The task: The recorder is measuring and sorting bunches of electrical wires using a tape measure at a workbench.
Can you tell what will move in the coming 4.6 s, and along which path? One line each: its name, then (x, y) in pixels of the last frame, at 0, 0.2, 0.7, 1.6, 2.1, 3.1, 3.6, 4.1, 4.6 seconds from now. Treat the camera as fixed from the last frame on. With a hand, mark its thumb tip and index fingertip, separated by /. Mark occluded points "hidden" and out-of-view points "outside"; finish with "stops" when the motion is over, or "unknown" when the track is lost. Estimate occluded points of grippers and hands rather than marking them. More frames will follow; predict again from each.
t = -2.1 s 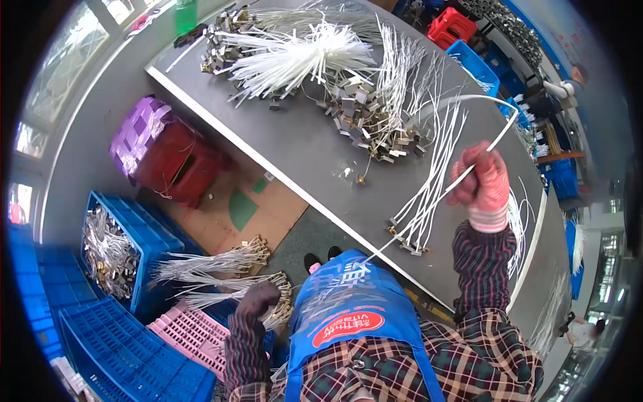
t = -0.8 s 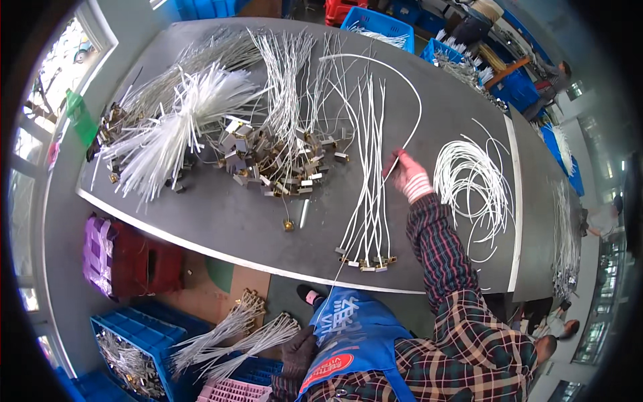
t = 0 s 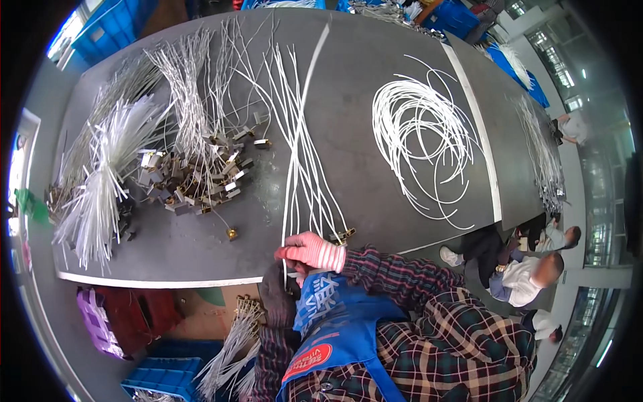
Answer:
white sleeved wire with metal connector: (296, 141) (286, 134) (295, 166) hidden hidden hidden hidden hidden hidden
white insulating sleeve: hidden hidden (383, 157) (225, 166) (253, 126) (294, 165) (296, 175) (298, 153) (296, 154)
thin wire with metal connector: hidden hidden hidden (237, 221) (281, 284) (311, 305) (290, 304) (277, 265) (278, 256)
left hand: (275, 268)/(285, 264) (267, 243)/(276, 240) (282, 246)/(266, 234) (261, 272)/(264, 271) (314, 386)/(320, 389) (317, 388)/(318, 389) (287, 336)/(290, 341) (269, 257)/(281, 257) (275, 246)/(278, 240)
right hand: (283, 250)/(280, 255) (359, 169)/(360, 167) (388, 144)/(384, 150) (237, 245)/(237, 253) (244, 189)/(241, 191) (294, 251)/(296, 254) (289, 256)/(290, 258) (289, 204)/(294, 212) (348, 204)/(346, 202)

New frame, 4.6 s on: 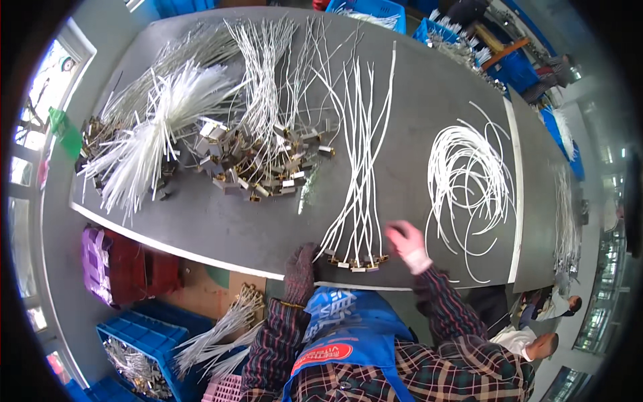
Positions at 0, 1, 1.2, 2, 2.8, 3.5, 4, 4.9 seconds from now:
white insulating sleeve: hidden (418, 202) (418, 210) (303, 132) (323, 161) (348, 132) (341, 164) (317, 105)
thin wire with metal connector: hidden hidden hidden (263, 198) (286, 289) (290, 284) (282, 317) (303, 300)
left hand: (315, 250)/(317, 246) (263, 198)/(245, 192) (263, 193)/(248, 189) (250, 225)/(254, 229) (296, 374)/(299, 376) (289, 389)/(294, 395) (294, 380)/(297, 384) (292, 358)/(294, 357)
right hand: (390, 231)/(388, 228) (385, 259)/(376, 264) (373, 300)/(367, 303) (281, 221)/(282, 225) (287, 205)/(284, 208) (306, 170)/(303, 171) (307, 249)/(307, 248) (332, 205)/(319, 200)

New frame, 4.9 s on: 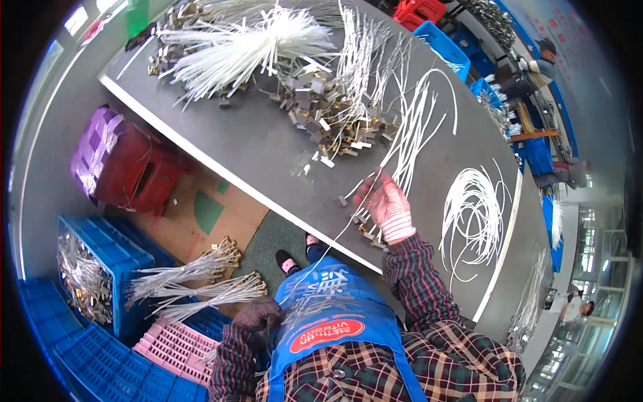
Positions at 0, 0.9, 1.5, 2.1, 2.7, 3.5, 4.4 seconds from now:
white insulating sleeve: (414, 100) (451, 133) (442, 130) (430, 135) (409, 167) (391, 172) (430, 161)
thin wire with metal connector: (323, 255) (332, 238) (335, 241) (335, 270) (329, 282) (318, 290) (351, 251)
left hand: (273, 319)/(277, 317) (280, 297)/(278, 297) (284, 301)/(285, 302) (286, 320)/(289, 323) (295, 360)/(296, 361) (291, 327)/(291, 326) (343, 242)/(345, 256)
right hand: (390, 178)/(377, 170) (407, 167)/(402, 167) (408, 161)/(400, 161) (407, 182)/(402, 184) (387, 211)/(385, 216) (355, 245)/(351, 248) (382, 221)/(378, 226)

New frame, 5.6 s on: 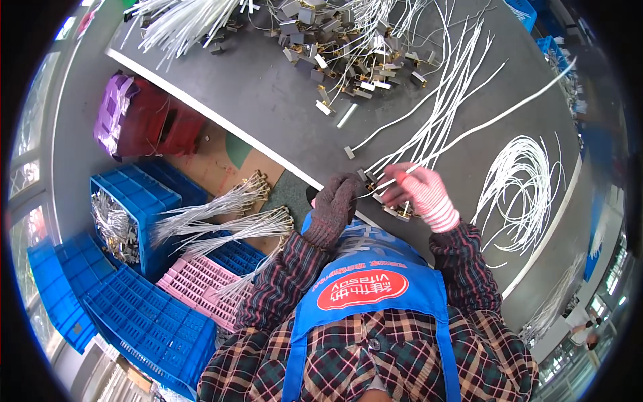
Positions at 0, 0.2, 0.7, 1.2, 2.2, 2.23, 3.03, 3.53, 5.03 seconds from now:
white insulating sleeve: (472, 132) (473, 131) (463, 137) (461, 130) (447, 120) (443, 119) (436, 182) (452, 97) hidden
thin wire with metal connector: (360, 198) (357, 202) (354, 214) (354, 212) (348, 203) (346, 203) (303, 244) (352, 170) hidden
white insulating sleeve: hidden hidden hidden hidden hidden hidden hidden (478, 205) (408, 62)
left hand: (350, 182)/(357, 182) (354, 185)/(366, 190) (361, 205)/(370, 197) (358, 200)/(366, 196) (347, 209)/(349, 207) (342, 208)/(342, 212) (297, 248)/(295, 253) (353, 172)/(349, 184) (320, 171)/(323, 170)
right hand: (401, 171)/(390, 175) (429, 155)/(418, 159) (379, 194)/(371, 197) (391, 183)/(387, 187) (379, 177)/(368, 170) (393, 166)/(380, 159) (519, 134)/(511, 138) (473, 213)/(478, 218) (345, 129)/(335, 129)

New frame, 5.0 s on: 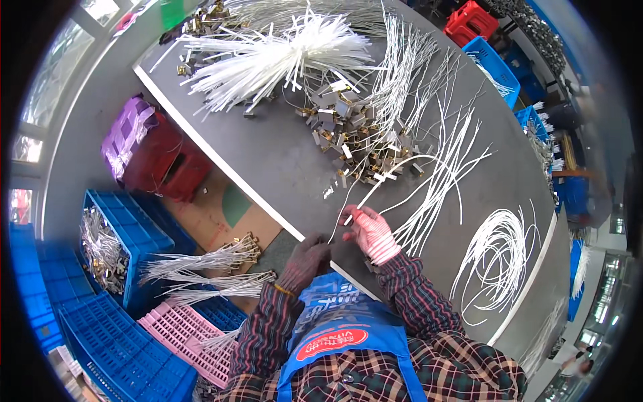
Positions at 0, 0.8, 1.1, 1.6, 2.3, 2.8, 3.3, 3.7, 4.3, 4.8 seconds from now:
white insulating sleeve: (414, 157) (426, 189) (427, 189) (413, 182) (365, 205) (398, 199) (385, 222) (387, 232) (388, 228) (381, 215)
thin wire with metal connector: (345, 201) (311, 259) (311, 261) (302, 286) (285, 308) (293, 284) (291, 299) (304, 300) (309, 297) (316, 303)
left hand: (334, 245)/(333, 244) (251, 349)/(253, 352) (246, 350)/(247, 354) (244, 367)/(245, 371) (250, 362)/(252, 365) (275, 313)/(280, 312) (289, 312)/(294, 316) (301, 316)/(309, 314) (302, 314)/(310, 309) (307, 318)/(315, 321)
right hand: (357, 211)/(347, 210) (375, 177)/(367, 174) (393, 166)/(384, 163) (369, 192)/(365, 191) (335, 237)/(337, 236) (364, 224)/(365, 227) (325, 271)/(322, 272) (363, 249)/(362, 248) (339, 269)/(338, 271) (344, 273)/(341, 267)

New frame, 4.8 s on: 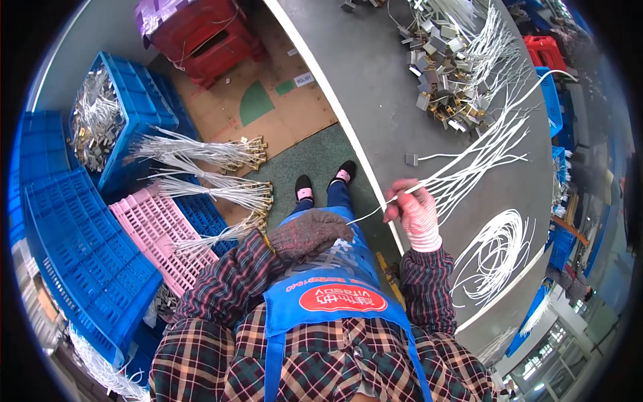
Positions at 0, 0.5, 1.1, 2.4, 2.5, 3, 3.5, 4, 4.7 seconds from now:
white insulating sleeve: (467, 151) (464, 155) (478, 172) (467, 190) (471, 182) (469, 195) (470, 199) (470, 197) (456, 192)
thin wire with metal connector: (360, 219) (354, 230) (350, 214) (350, 222) (353, 227) (357, 223) (344, 231) (340, 229) (345, 222)
left hand: (345, 235)/(350, 241) (337, 251)/(351, 245) (331, 226)/(335, 225) (337, 227)/(340, 225) (338, 229)/(340, 231) (343, 249)/(350, 231) (355, 236)/(359, 234) (343, 206)/(354, 226) (349, 203)/(355, 225)
right hand: (406, 194)/(398, 189) (401, 200)/(395, 204) (425, 191)/(415, 193) (442, 194)/(428, 195) (443, 193)/(429, 195) (436, 197)/(424, 200) (403, 213)/(393, 212) (454, 198)/(439, 196) (390, 212)/(382, 212)

